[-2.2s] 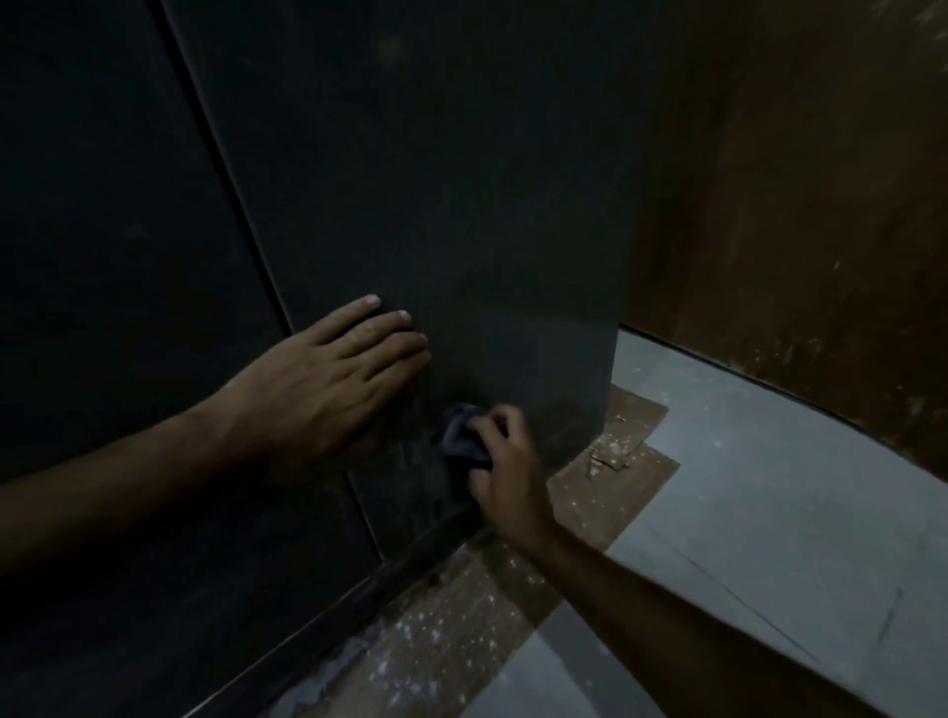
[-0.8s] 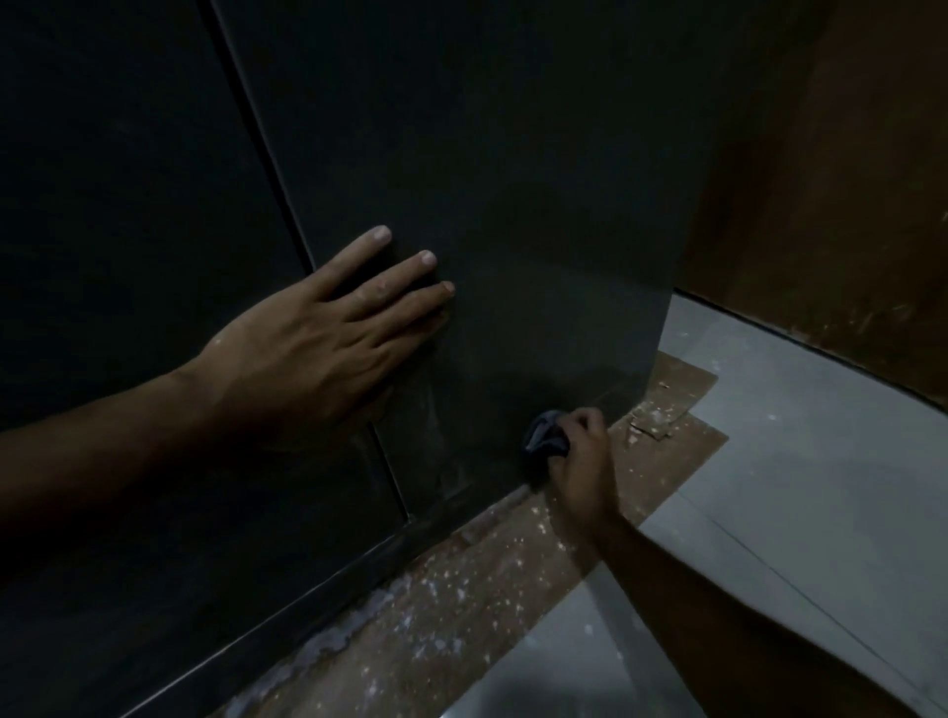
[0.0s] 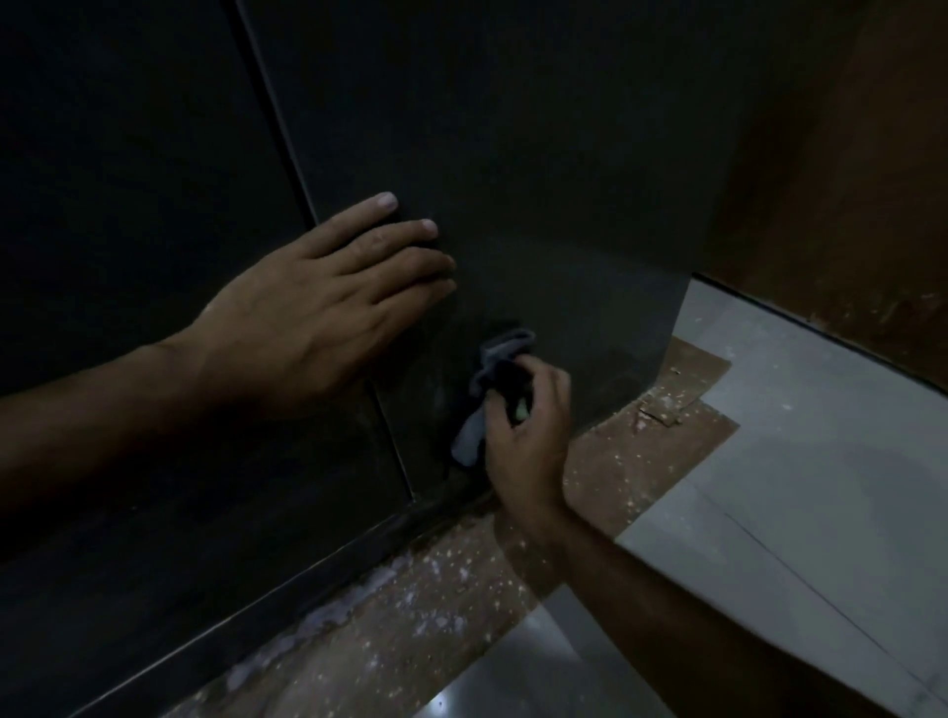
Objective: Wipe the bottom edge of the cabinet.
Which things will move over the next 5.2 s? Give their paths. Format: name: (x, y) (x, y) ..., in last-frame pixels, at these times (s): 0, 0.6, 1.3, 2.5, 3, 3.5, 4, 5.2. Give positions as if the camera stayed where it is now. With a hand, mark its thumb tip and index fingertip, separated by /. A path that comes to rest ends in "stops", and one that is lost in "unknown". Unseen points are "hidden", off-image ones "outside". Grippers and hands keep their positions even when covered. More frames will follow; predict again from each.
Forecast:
grey and green cloth: (496, 388) (459, 490) (425, 526) (419, 248) (311, 444) (384, 522) (382, 525) (232, 300)
left hand: (398, 324)/(436, 261) (318, 313)/(361, 229) (310, 327)/(350, 231) (137, 368)/(170, 237) (133, 379)/(171, 240) (135, 382)/(171, 244) (120, 389)/(170, 252) outside
right hand: (498, 398)/(512, 367) (469, 491)/(460, 477) (448, 565)/(427, 523) (439, 304)/(439, 259) (351, 465)/(323, 440) (418, 543)/(392, 521) (414, 547)/(389, 518) (228, 288)/(259, 247)

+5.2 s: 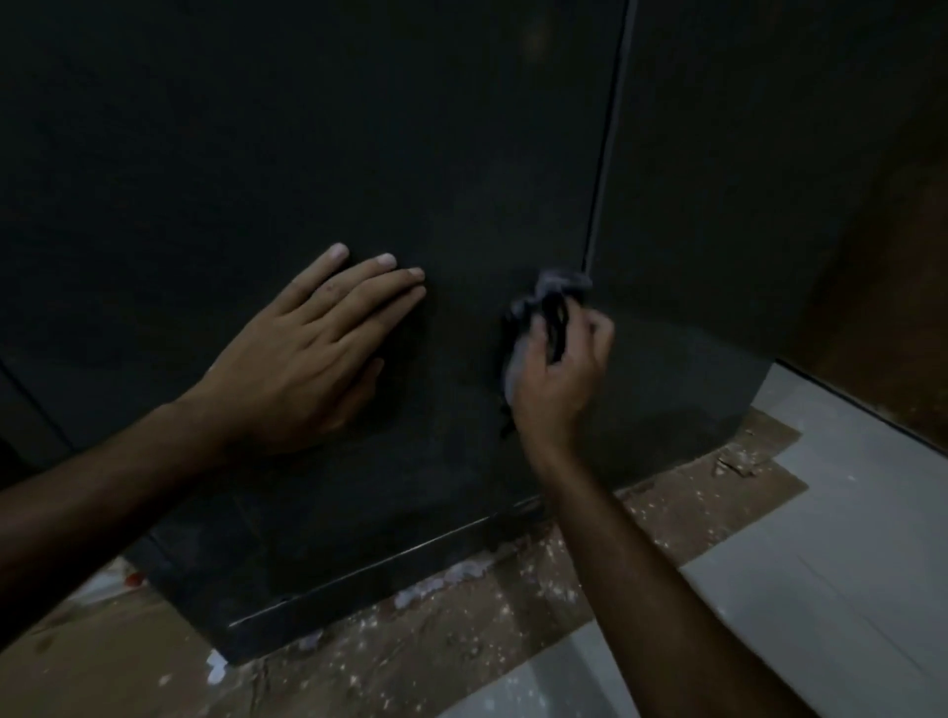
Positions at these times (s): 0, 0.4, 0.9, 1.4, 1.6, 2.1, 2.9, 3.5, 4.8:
grey and green cloth: (539, 326) (480, 370) (384, 380) (438, 464) (511, 384) (449, 504) (489, 525) (554, 514) hidden
left hand: (385, 355)/(412, 276) (362, 332)/(383, 259) (356, 356)/(361, 267) (344, 359)/(361, 292) (342, 363)/(364, 297) (343, 367)/(368, 303) (347, 365)/(367, 308) (349, 366)/(364, 311) (184, 417)/(208, 352)
right hand: (544, 319)/(559, 300) (483, 401)/(491, 361) (399, 419)/(386, 381) (460, 491)/(444, 458) (504, 420)/(518, 388) (450, 530)/(452, 495) (473, 538)/(489, 518) (550, 496)/(570, 501) unknown

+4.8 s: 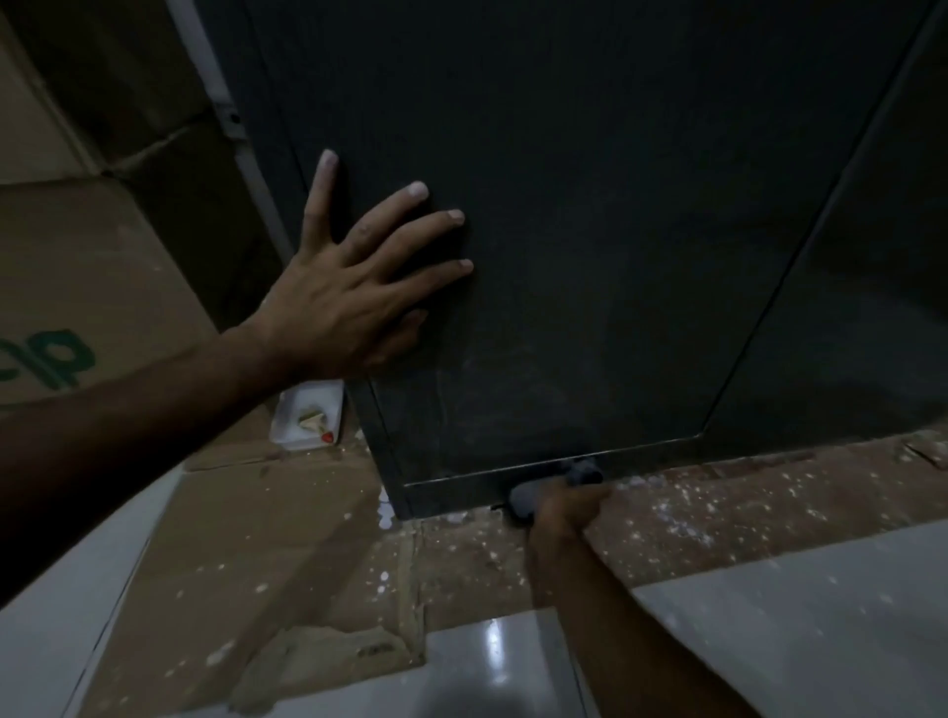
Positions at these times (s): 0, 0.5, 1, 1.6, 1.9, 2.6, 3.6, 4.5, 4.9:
grey and green cloth: hidden hidden (411, 511) (407, 445) (451, 367) (451, 394) (494, 361) (405, 484) (356, 433)
left hand: (423, 295)/(453, 237) (425, 288)/(449, 234) (422, 283)/(447, 234) (419, 284)/(448, 234) (414, 283)/(444, 223) (386, 281)/(417, 218) (400, 275)/(427, 218) stops

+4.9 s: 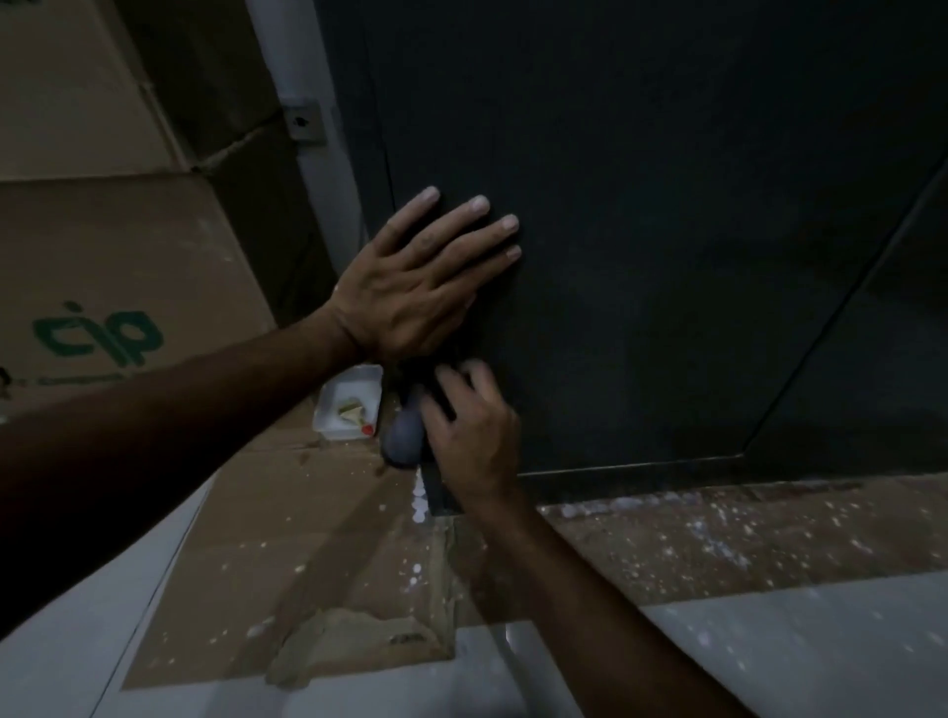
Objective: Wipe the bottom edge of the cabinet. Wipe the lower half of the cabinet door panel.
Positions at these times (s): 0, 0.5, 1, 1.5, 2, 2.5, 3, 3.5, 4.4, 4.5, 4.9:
grey and green cloth: (409, 426) (403, 430) (483, 453) (498, 419) (396, 245) (443, 420) (442, 454) (569, 287) (704, 332) (795, 274) (823, 324)
left hand: (466, 278)/(501, 224) (455, 303)/(496, 243) (433, 394)/(451, 364) (478, 404)/(473, 401) (348, 238)/(328, 223) (451, 393)/(397, 391) (438, 437)/(403, 439) (617, 274)/(563, 198) (728, 379)/(792, 343) (831, 307)/(890, 249) (844, 389)/(895, 348)
right hand: (430, 401)/(436, 379) (423, 404)/(426, 372) (486, 428)/(473, 407) (523, 351)/(493, 359) (419, 252)/(440, 235) (505, 243)/(539, 265) (671, 278)/(699, 193) (688, 260)/(701, 188) outside outside outside

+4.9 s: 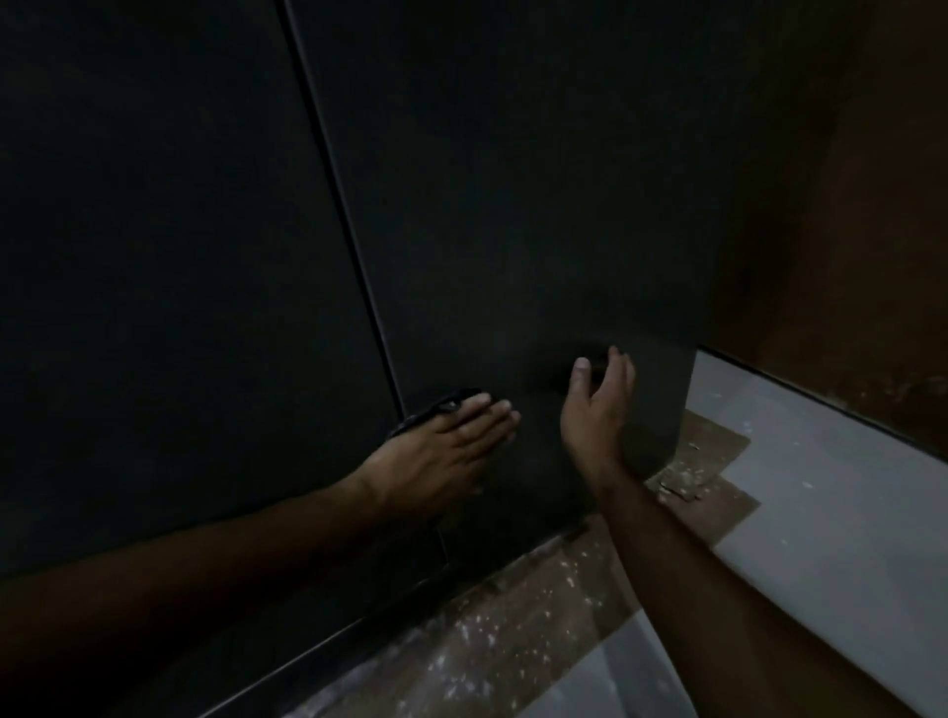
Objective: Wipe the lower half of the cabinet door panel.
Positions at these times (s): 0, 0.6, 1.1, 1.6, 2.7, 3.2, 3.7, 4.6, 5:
grey and green cloth: (437, 417) (321, 267) outside outside hidden hidden hidden hidden hidden
left hand: (477, 476)/(501, 421) (398, 275)/(410, 188) (136, 127)/outside outside unknown
right hand: (586, 360)/(618, 344) (543, 303)/(599, 300) (417, 182)/(474, 148) outside unknown

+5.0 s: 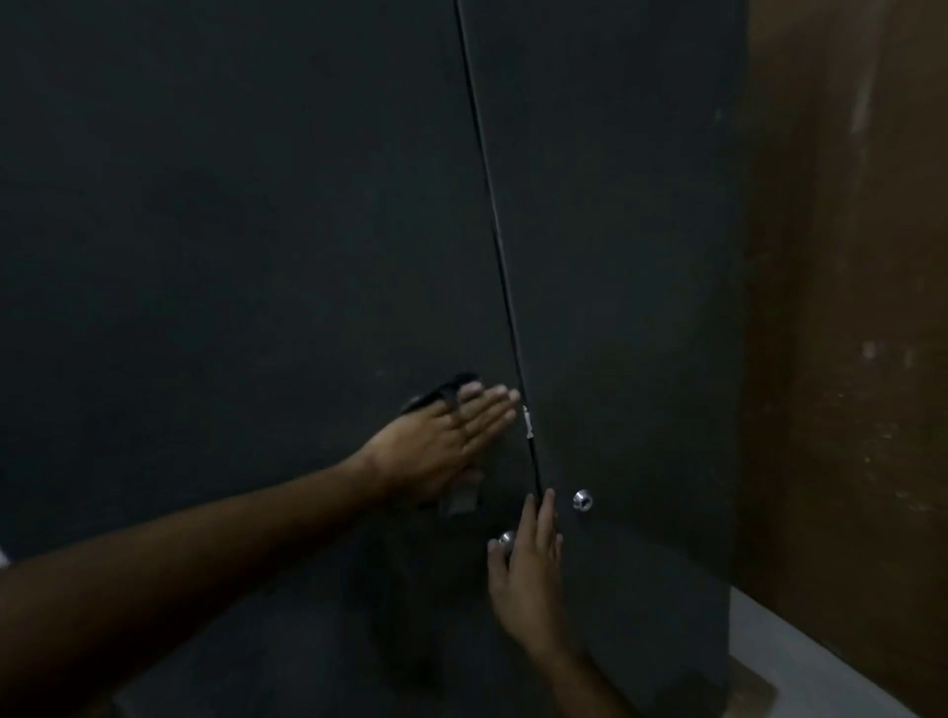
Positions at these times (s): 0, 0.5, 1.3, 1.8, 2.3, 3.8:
grey and green cloth: (452, 452) (204, 496) (445, 267) (545, 190) (612, 250) (755, 283)
left hand: (485, 461)/(511, 404) (250, 500)/(283, 425) (250, 247)/(286, 197) (495, 210)/(504, 167) (562, 262)/(566, 221) (661, 174)/(651, 166)
right hand: (495, 536)/(532, 499) (376, 402)/(392, 375) (387, 296)/(441, 281) (495, 225)/(545, 197) (575, 278)/(611, 266) (736, 256)/(734, 290)

